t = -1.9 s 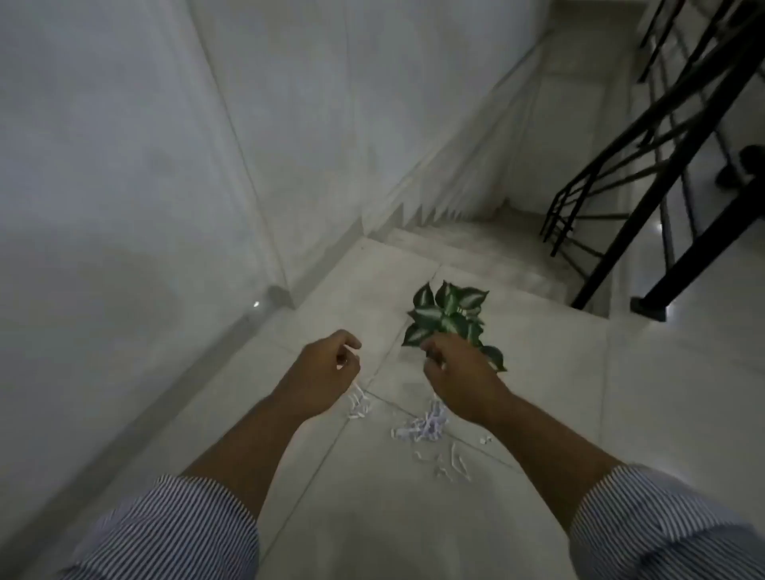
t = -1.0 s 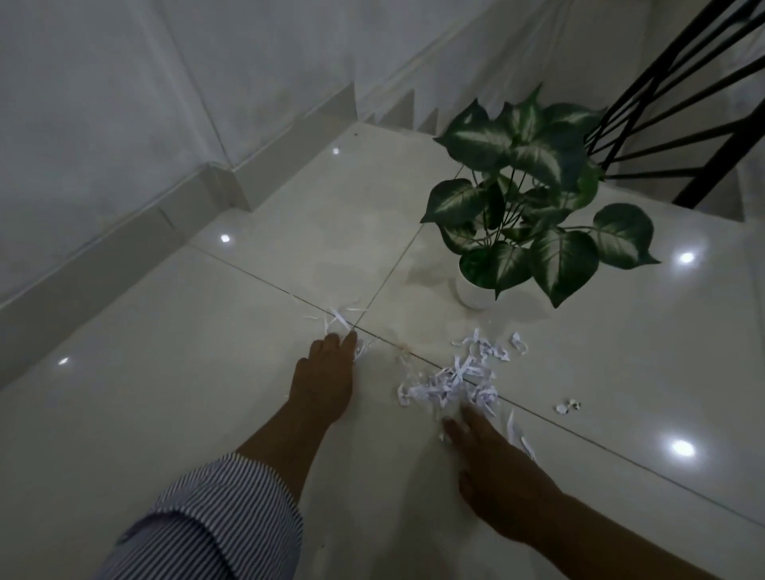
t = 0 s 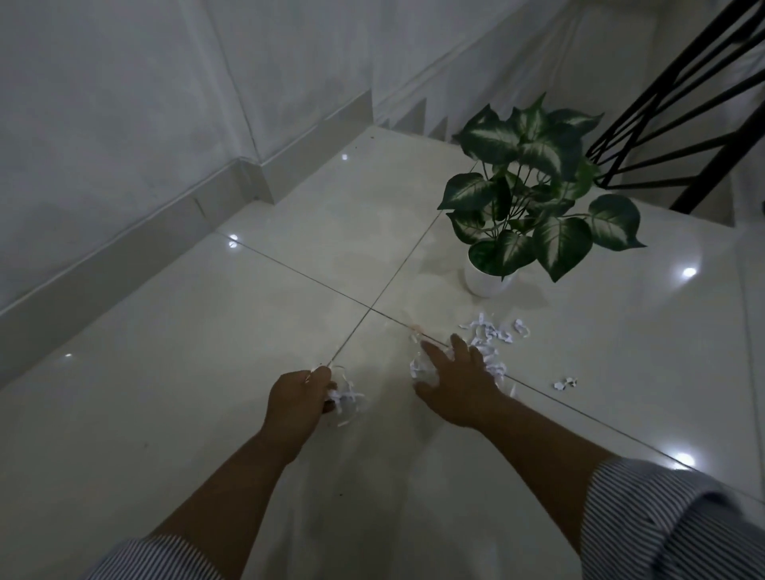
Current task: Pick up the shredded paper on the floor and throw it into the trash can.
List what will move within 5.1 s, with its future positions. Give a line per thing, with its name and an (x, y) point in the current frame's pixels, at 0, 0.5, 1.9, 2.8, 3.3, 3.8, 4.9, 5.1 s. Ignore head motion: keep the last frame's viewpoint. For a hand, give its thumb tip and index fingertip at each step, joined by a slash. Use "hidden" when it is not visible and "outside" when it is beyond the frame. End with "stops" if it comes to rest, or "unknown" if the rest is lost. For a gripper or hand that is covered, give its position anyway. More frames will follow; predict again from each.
small bunch of shredded paper: (341, 395) (340, 396) (167, 368) hidden hidden hidden hidden hidden
large bunch of shredded paper: (460, 368) (424, 385) (319, 350) outside hidden hidden hidden hidden
left hand: (327, 369)/(339, 395) (334, 380)/(328, 394) (207, 350)/(213, 351) unknown
right hand: (414, 383)/(425, 342) (437, 387)/(430, 388) (301, 334)/(287, 336) outside unknown

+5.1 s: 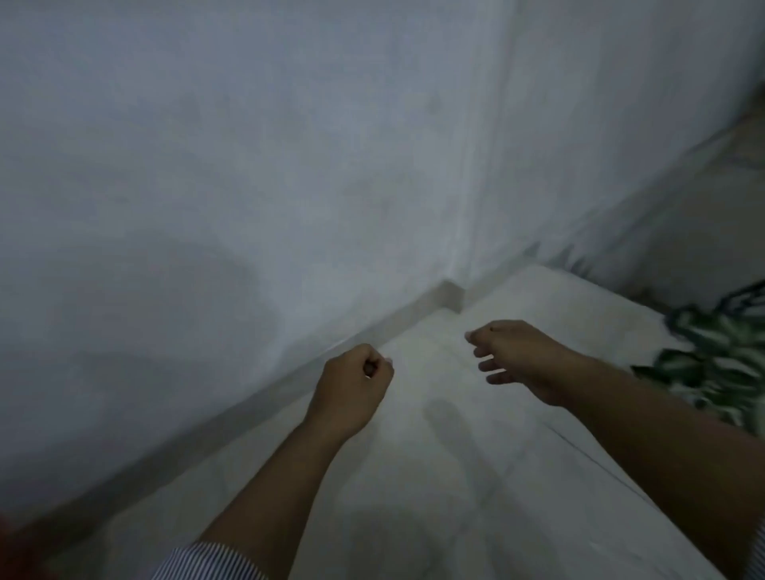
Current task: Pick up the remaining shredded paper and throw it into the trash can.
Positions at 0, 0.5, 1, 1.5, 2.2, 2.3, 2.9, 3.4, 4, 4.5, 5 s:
few shredded paper strips: hidden hidden outside outside outside outside (723, 470) (669, 392) (458, 260) (137, 329) outside
small shredded paper scraps: hidden (683, 565) (683, 565) (683, 565) (669, 542) (668, 518) (659, 493) (612, 370) (396, 269) (26, 396) outside
left hand: (389, 359)/(383, 379) (609, 452)/(594, 460) (625, 551)/(609, 526) (629, 538)/(625, 538) (670, 543)/(655, 540) (668, 523)/(653, 523) (653, 495)/(639, 508) (605, 373)/(593, 394) (384, 267)/(387, 289) (24, 384)/(55, 408) outside
right hand: (468, 334)/(469, 346) (681, 450)/(683, 465) (703, 546)/(713, 541) outside/(689, 562) outside outside (746, 562)/(730, 550) (653, 390)/(650, 391) (447, 271)/(450, 262) (133, 339)/(123, 332) outside

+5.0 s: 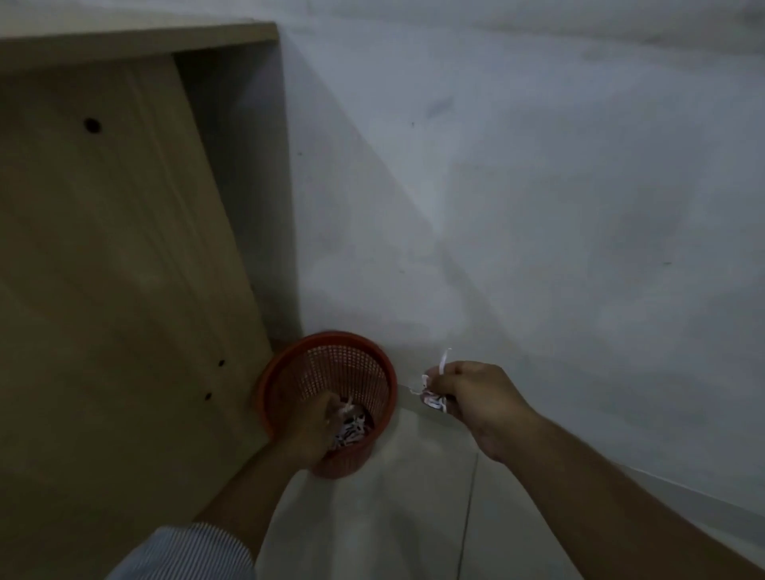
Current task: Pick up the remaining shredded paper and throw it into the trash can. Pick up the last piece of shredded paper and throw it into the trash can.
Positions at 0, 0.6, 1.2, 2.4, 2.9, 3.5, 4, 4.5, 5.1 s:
few shredded paper strips: (435, 389) (343, 384) hidden hidden hidden hidden hidden hidden hidden
left hand: (339, 415)/(345, 411) (345, 417)/(337, 404) (349, 412)/(346, 430) outside outside outside outside outside outside
right hand: (427, 386)/(425, 383) (351, 386)/(345, 369) (424, 397)/(422, 390) outside outside outside outside outside outside

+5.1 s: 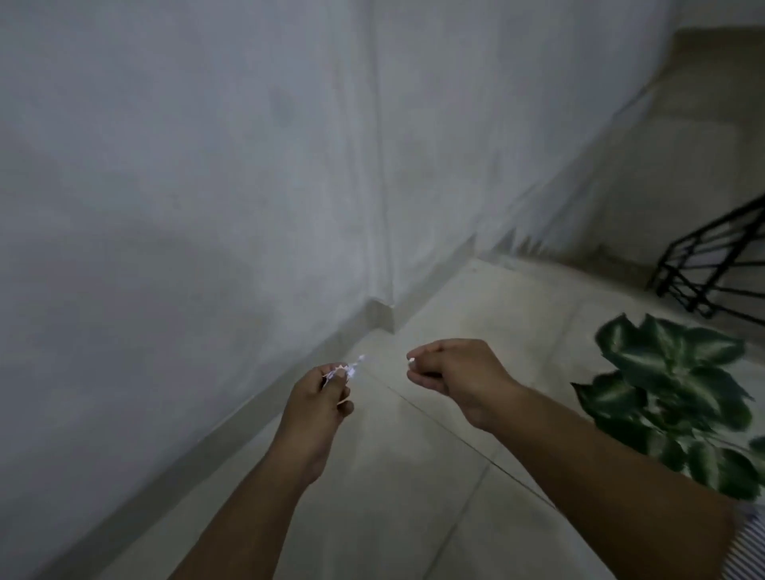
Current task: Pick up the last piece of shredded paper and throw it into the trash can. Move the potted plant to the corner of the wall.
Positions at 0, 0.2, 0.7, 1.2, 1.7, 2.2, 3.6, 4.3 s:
small tangle of shredded paper: (342, 372) (197, 407) outside outside outside hidden hidden hidden
curled shredded paper piece: (411, 361) (268, 378) outside outside hidden hidden hidden hidden
left hand: (345, 372)/(356, 372) (207, 403)/(221, 399) outside outside outside outside (555, 466)/(547, 468) (585, 450)/(586, 425)
right hand: (412, 367)/(411, 362) (276, 380)/(272, 376) outside outside outside outside (585, 480)/(604, 471) (605, 469)/(612, 451)

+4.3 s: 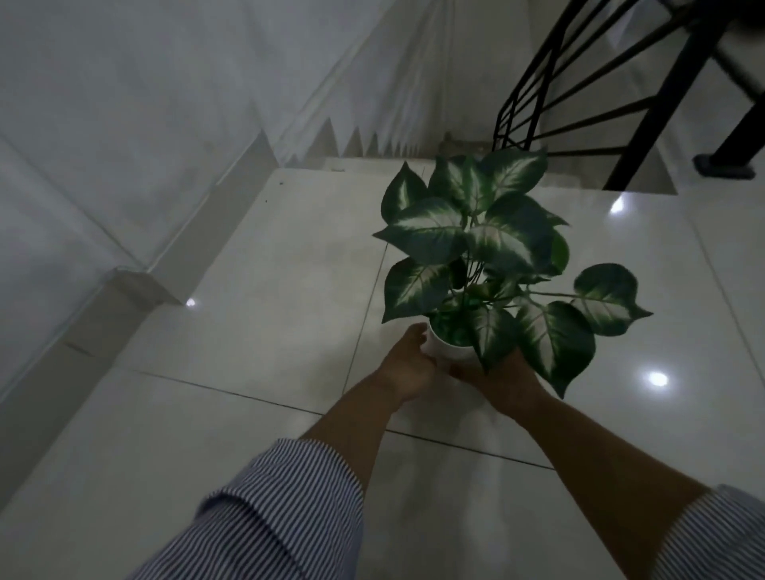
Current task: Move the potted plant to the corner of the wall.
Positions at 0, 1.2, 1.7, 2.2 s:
potted plant with green leaves: (490, 263) (136, 239) (113, 271) (100, 276)
left hand: (431, 360)/(429, 327) (137, 349)/(160, 342) (104, 360)/(132, 352) (97, 374)/(124, 370)
right hand: (455, 372)/(460, 346) (129, 355)/(156, 316) unknown

